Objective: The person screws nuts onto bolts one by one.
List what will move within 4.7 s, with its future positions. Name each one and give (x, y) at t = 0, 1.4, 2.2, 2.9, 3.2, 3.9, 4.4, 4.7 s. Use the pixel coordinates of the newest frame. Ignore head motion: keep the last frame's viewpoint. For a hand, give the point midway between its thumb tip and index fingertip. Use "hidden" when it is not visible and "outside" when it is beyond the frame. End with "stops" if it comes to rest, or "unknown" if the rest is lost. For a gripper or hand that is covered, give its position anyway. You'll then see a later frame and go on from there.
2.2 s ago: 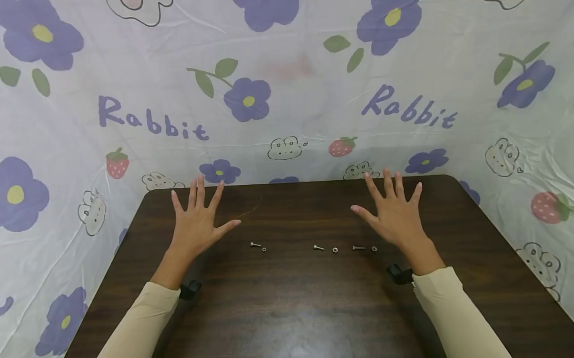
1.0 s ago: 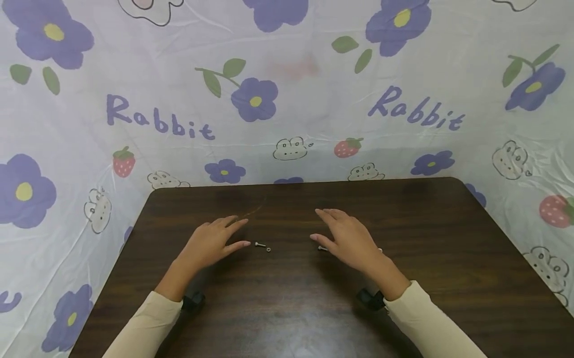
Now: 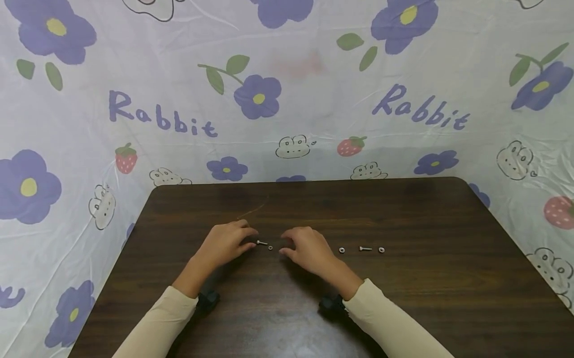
small silver bolt: (262, 243) (262, 243) (259, 242) (256, 238) (257, 233) (261, 223) (273, 210) (284, 206)
small silver hex nut: (270, 248) (270, 248) hidden hidden hidden (278, 232) (297, 215) (305, 208)
left hand: (264, 235) (265, 238) (263, 236) (260, 232) (261, 227) (264, 218) (274, 208) (282, 203)
right hand: (285, 239) (275, 242) (274, 243) (273, 243) (275, 245) (282, 228) (301, 214) (309, 207)

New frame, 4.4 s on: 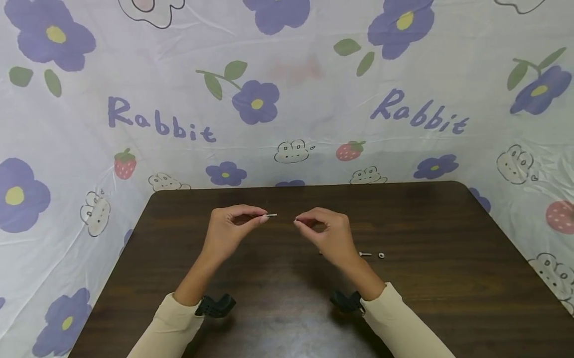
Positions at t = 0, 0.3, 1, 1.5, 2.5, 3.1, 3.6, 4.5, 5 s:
small silver bolt: (271, 215) (282, 211) (296, 212) (298, 216) (298, 217) (299, 222) (300, 222) (302, 227) (307, 229)
small silver hex nut: (295, 220) (303, 212) (306, 211) (306, 215) (305, 217) (307, 221) (308, 222) (309, 226) (316, 228)
left hand: (272, 213) (280, 208) (294, 209) (297, 213) (297, 213) (297, 218) (299, 219) (301, 222) (306, 224)
right hand: (299, 219) (307, 212) (311, 209) (310, 211) (309, 214) (310, 219) (311, 220) (312, 225) (319, 229)

